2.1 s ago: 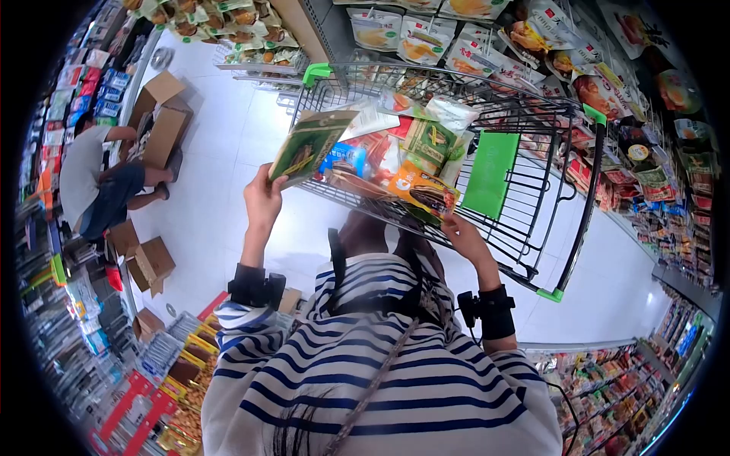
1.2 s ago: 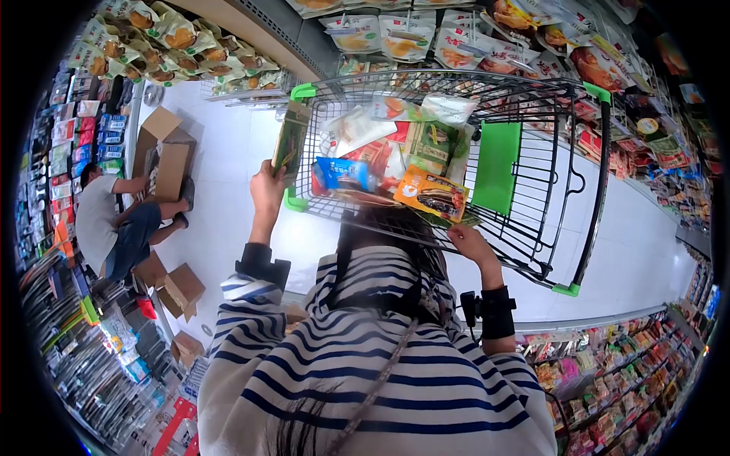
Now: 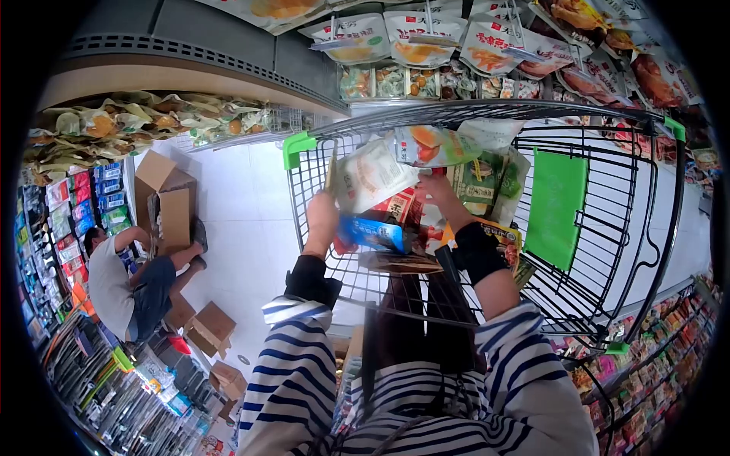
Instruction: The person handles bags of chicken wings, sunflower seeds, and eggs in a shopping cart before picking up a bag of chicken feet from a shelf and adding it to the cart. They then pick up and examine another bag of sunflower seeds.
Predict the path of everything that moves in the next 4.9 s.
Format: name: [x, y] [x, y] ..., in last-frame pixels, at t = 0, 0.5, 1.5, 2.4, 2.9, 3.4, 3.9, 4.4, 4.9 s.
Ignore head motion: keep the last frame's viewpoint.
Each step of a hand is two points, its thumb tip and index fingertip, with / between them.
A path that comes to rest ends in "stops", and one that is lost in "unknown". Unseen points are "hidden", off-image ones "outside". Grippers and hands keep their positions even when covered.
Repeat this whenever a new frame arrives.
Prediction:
white roasted chicken wing bag: [374, 174] [387, 191] [482, 207] [506, 207] [481, 251] [485, 239] [494, 227] [491, 223] [487, 220]
left hand: [329, 201]/[329, 201] [320, 205]/[319, 207] [325, 196]/[321, 192] [435, 205]/[444, 218] [428, 232]/[440, 234] [435, 261]/[446, 244] [445, 236]/[451, 229] [442, 235]/[448, 222] [439, 236]/[445, 223]
right hand: [419, 176]/[419, 181] [437, 184]/[434, 179] [525, 235]/[521, 230] [529, 263]/[531, 250] [500, 323]/[510, 328] [508, 291]/[508, 264] [501, 273]/[505, 248] [499, 271]/[506, 245] [497, 266]/[504, 242]

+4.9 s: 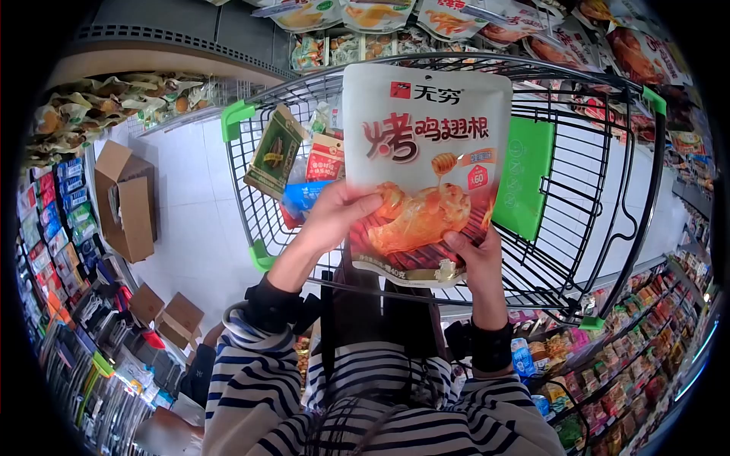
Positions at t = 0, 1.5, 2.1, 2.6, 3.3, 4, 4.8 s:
white roasted chicken wing bag: [422, 173] [292, 147] [283, 156] [292, 176] stops
blue sunflower seed bag: [305, 197] [305, 197] [305, 197] [328, 197] [315, 183] [302, 178] [330, 179]
orange sunflower seed bag: hidden [420, 205] [409, 210] [401, 218] [411, 215] [405, 203] hidden
left hand: [378, 200]/[386, 186] [298, 169]/[277, 162] [284, 171]/[266, 154] [324, 190]/[321, 169] [310, 176]/[309, 166] [295, 166]/[294, 155] [299, 176]/[308, 172]
right hand: [448, 233]/[456, 206] [444, 240]/[438, 230] [447, 236]/[440, 225] [450, 235]/[442, 226] [451, 237]/[443, 228] [421, 243]/[416, 232] [411, 233]/[415, 221]

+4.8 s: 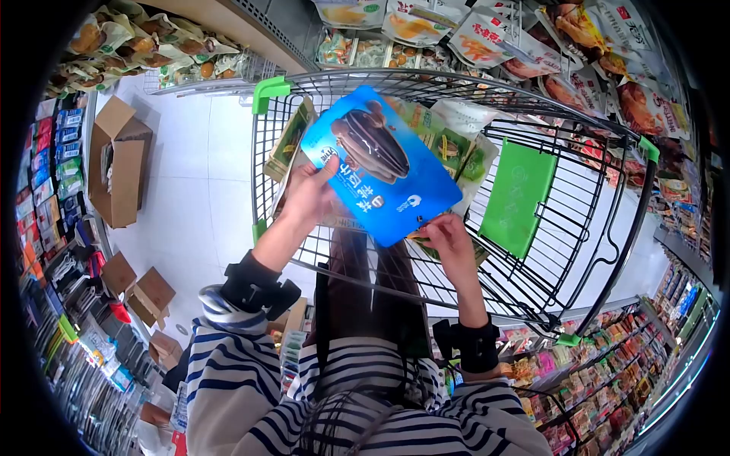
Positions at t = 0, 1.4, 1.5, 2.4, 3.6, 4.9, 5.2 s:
blue sunflower seed bag: [380, 165] [457, 178] [455, 177] [458, 177] [320, 150] [322, 137] [322, 137]
left hand: [338, 159]/[344, 158] [423, 239]/[410, 203] [423, 239]/[408, 203] [429, 225]/[425, 212] [318, 173]/[295, 166] [257, 176]/[260, 176] [261, 159]/[265, 160]
right hand: [428, 231]/[431, 221] [497, 188]/[489, 178] [491, 186]/[484, 178] [488, 185]/[484, 176] [463, 248]/[456, 239] [445, 305]/[456, 303] [445, 297]/[454, 294]

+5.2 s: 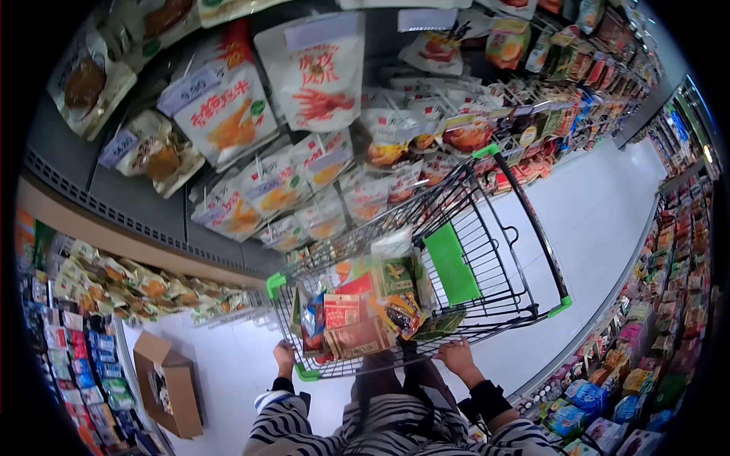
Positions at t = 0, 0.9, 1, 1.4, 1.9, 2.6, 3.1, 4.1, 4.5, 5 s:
oval green and orange egg bag: hidden [508, 42] [508, 42] [508, 42] [508, 42] [508, 42] [508, 42] [507, 39] [524, 48] [551, 67]
left hand: [287, 342]/[290, 342] [416, 302]/[405, 293] [466, 305]/[455, 295] [550, 283]/[544, 271] [584, 221]/[583, 209] [599, 168]/[597, 161] [590, 136]/[586, 131] [499, 34]/[491, 28] [517, 37]/[512, 29] [546, 51]/[540, 47]
right hand: [434, 357]/[443, 352] [567, 354]/[566, 349] [578, 358]/[577, 354] [594, 358]/[592, 356] [621, 287]/[619, 285] [620, 196]/[617, 195] [599, 161]/[597, 162] [578, 113]/[576, 113] stops

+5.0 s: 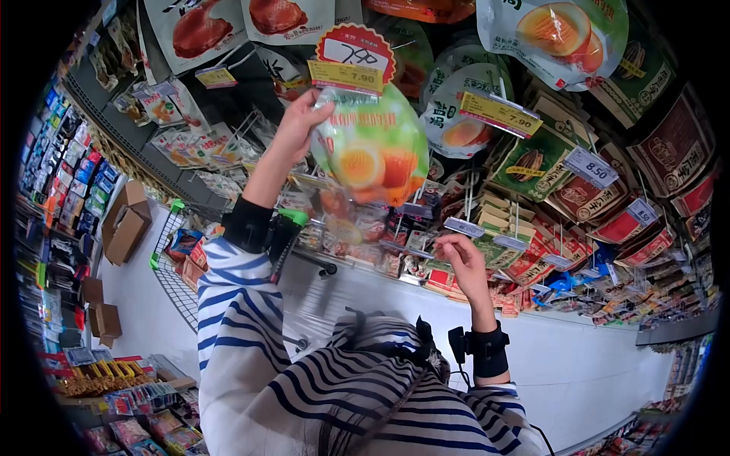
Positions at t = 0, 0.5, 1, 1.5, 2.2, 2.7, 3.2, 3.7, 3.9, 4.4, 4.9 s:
oval green and orange egg bag: [370, 139] [414, 209] [452, 228] [466, 242] [469, 245] [464, 244] [461, 246] [467, 247] [471, 247] [466, 246] [445, 232]
oval green and orange egg bag: [406, 55] [406, 55] [406, 55] [398, 56] [391, 62] [392, 62] [369, 83] stops
left hand: [332, 103]/[336, 96] [389, 169]/[386, 169] [361, 118]/[369, 119] [353, 47]/[355, 43] [365, 44]/[367, 40] [371, 44]/[366, 34] [360, 54]/[356, 48] unknown
right hand: [446, 246]/[440, 243] [456, 252]/[446, 224] [475, 258]/[471, 236] [470, 267]/[476, 243] [465, 267]/[470, 247] [461, 269]/[468, 247] [461, 271]/[465, 247] [467, 274]/[473, 249] [471, 275]/[476, 251] [467, 273]/[474, 249] [449, 257]/[452, 231]

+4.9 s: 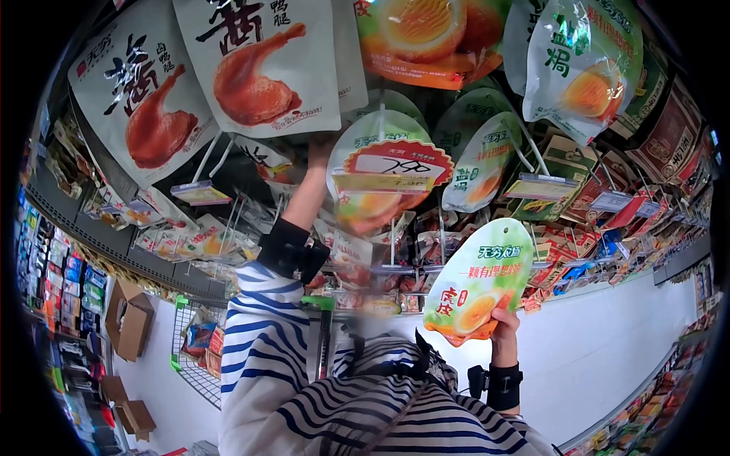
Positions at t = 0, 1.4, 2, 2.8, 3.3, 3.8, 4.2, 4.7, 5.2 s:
oval green and orange egg bag: [479, 282] [483, 285] [491, 297] [512, 358] [465, 418] [334, 428] [297, 439] [309, 438] outside
oval green and orange egg bag: [378, 173] [379, 168] [392, 178] [384, 180] stops
right hand: [496, 312]/[489, 283] [497, 318]/[492, 289] [502, 327]/[495, 301] [532, 376]/[534, 347] [498, 420]/[494, 400] [409, 445]/[387, 416] outside/[349, 441] outside outside

